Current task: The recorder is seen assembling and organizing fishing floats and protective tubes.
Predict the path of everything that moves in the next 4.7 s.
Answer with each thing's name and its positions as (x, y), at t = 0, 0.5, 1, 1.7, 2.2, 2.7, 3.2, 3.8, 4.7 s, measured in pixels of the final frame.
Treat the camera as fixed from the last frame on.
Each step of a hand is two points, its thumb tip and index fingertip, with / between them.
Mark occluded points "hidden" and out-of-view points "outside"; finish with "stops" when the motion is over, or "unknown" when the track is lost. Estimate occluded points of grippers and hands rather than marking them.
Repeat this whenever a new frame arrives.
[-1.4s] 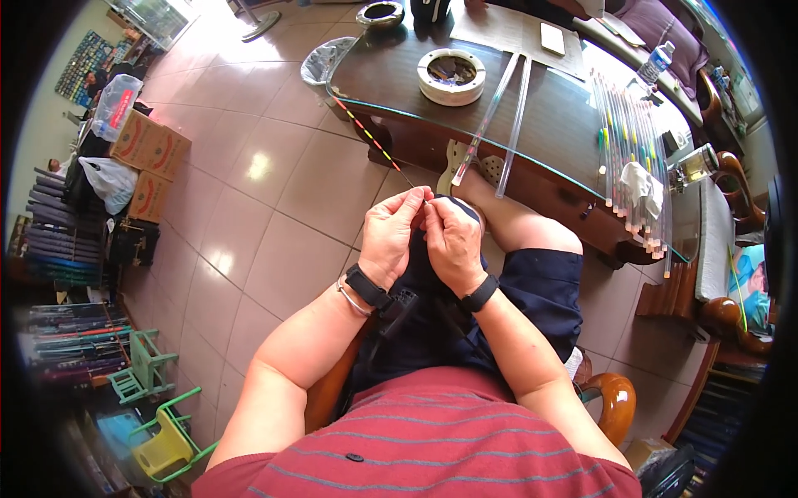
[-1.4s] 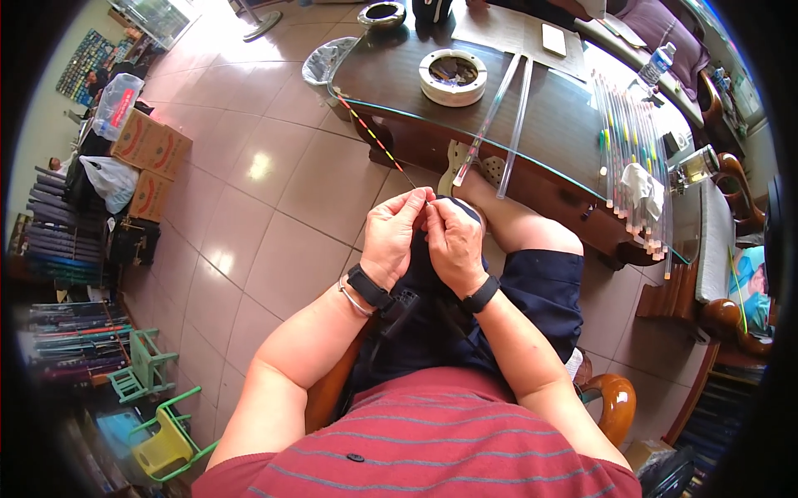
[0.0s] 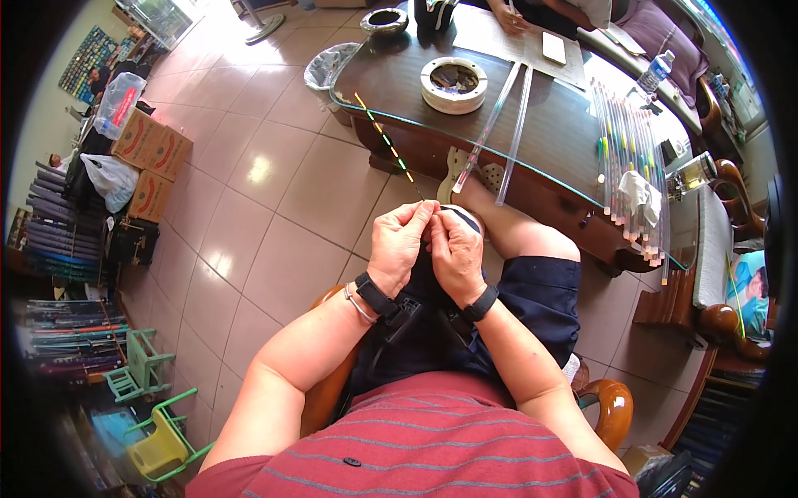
fishing float with striped tip: (411, 179) (418, 179) (431, 182) (457, 202) (504, 225) (525, 201) (546, 166) (505, 207) (515, 190)
left hand: (429, 205)/(438, 207) (431, 202)/(439, 203) (440, 208)/(441, 201) (463, 236)/(468, 228) (455, 235)/(455, 212) (447, 224)/(449, 206) (445, 223)/(448, 207) (445, 223)/(450, 208) (438, 220)/(442, 209)
right hand: (434, 219)/(432, 228) (433, 216)/(429, 224) (447, 225)/(448, 214) (464, 245)/(471, 230) (495, 246)/(502, 242) (515, 220)/(523, 216) (532, 193)/(541, 189) (498, 232)/(505, 230) (507, 213)/(514, 209)

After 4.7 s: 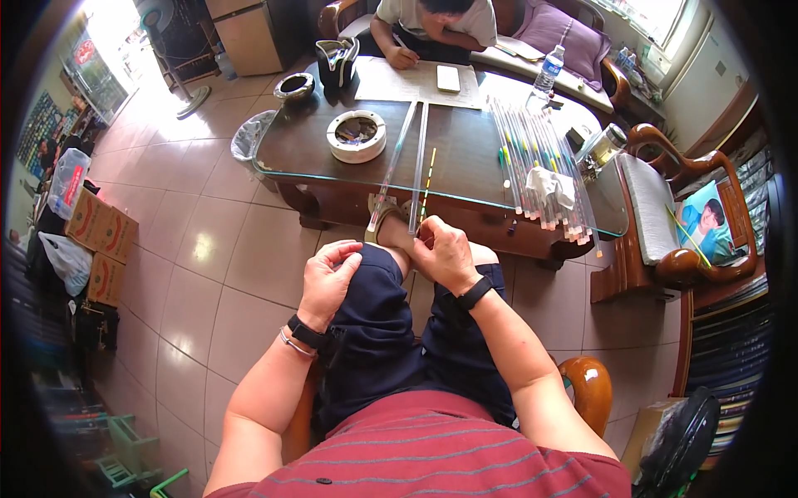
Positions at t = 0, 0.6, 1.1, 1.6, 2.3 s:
fishing float with striped tip: (421, 217) (423, 224) (427, 222) (422, 270) (422, 276)
right hand: (419, 238)/(425, 234) (420, 244)/(425, 239) (421, 244)/(427, 238) (418, 291)/(424, 285) (417, 285)/(422, 278)

